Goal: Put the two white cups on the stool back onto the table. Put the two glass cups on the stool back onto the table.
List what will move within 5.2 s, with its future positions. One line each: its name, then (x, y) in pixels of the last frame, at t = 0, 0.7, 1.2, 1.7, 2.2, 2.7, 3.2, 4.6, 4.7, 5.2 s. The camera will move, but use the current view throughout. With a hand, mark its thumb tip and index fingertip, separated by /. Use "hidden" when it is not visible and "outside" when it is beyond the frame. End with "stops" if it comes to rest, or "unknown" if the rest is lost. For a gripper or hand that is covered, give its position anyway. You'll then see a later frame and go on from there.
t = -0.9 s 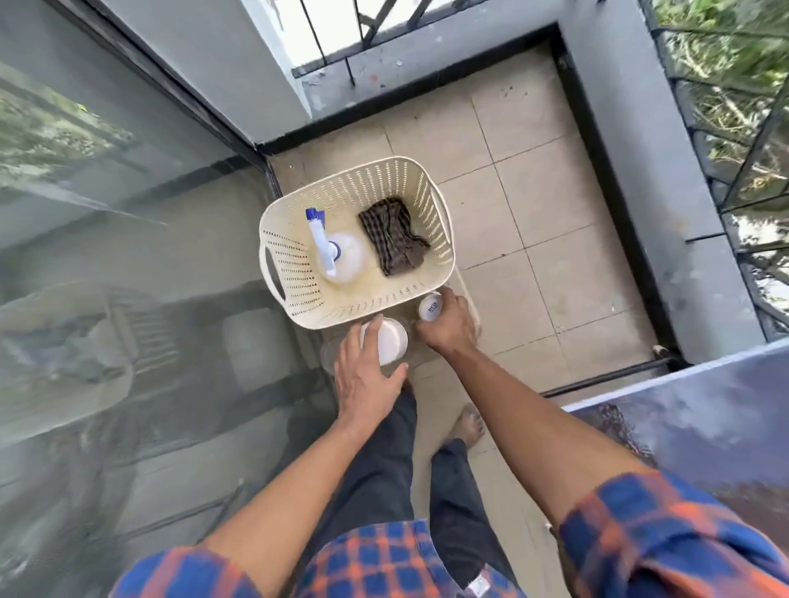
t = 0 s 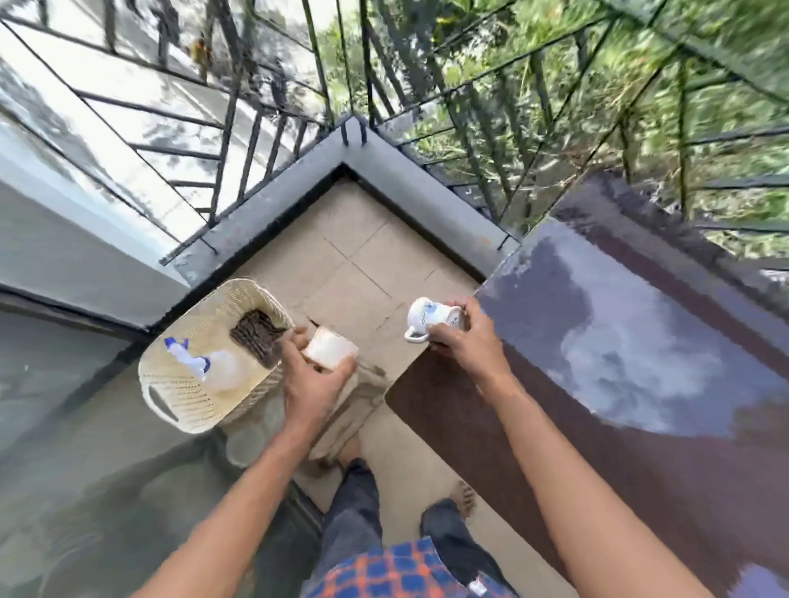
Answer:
cream-white handleless cup: (330, 349) (573, 301) (632, 234) (648, 206) (631, 210) (624, 222) stops
white mug with blue print: (433, 318) (712, 371) (735, 286) (746, 258) (726, 257) (704, 258) stops
clear smooth glass cup: (231, 433) (231, 433) (231, 433) (231, 433) (231, 433) (231, 433) (231, 433) (231, 433) (231, 433) (248, 447)
clear textured glass cup: hidden hidden hidden hidden hidden hidden hidden (288, 411) (288, 411) (302, 392)
left hand: (352, 361)/(308, 333) (595, 329)/(562, 282) (652, 252)/(627, 218) (672, 221)/(639, 178) (653, 222)/(620, 185) (636, 245)/(621, 188) (588, 260)/(580, 218) (280, 444)/(238, 433) (282, 438)/(242, 430) (240, 441)/(250, 453)
right hand: (429, 331)/(440, 311) (696, 379)/(711, 350) (724, 288)/(732, 266) (735, 270)/(738, 262) (717, 263)/(732, 252) (670, 270)/(725, 236) (695, 322)/(727, 303) (299, 427)/(274, 398) (295, 430)/(276, 401) (294, 398)/(316, 368)

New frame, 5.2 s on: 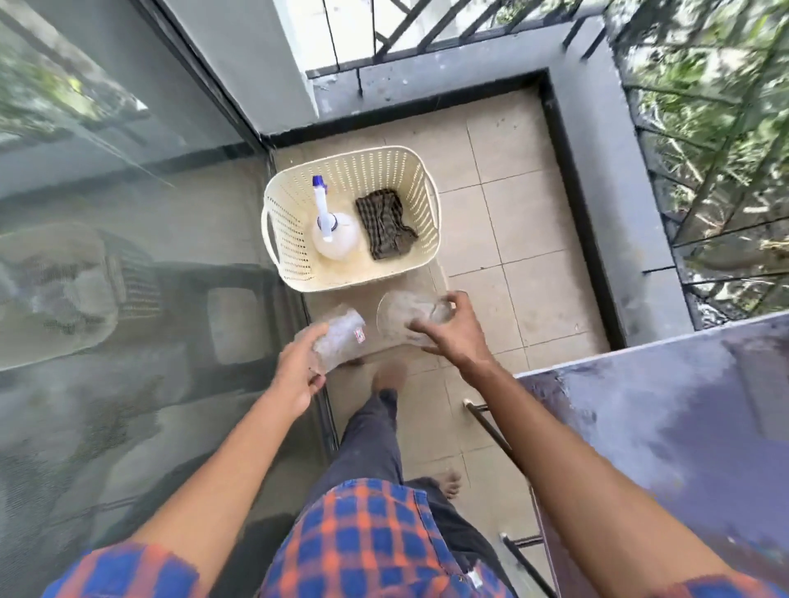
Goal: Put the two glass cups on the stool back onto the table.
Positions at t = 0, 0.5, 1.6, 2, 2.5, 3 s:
clear smooth glass cup: (335, 338) (554, 439) outside outside outside outside
clear textured glass cup: (412, 317) (765, 535) outside outside outside outside
left hand: (327, 325)/(324, 336) (553, 479)/(547, 406) outside outside outside outside
right hand: (408, 321)/(436, 299) (755, 595)/(764, 515) outside outside outside outside

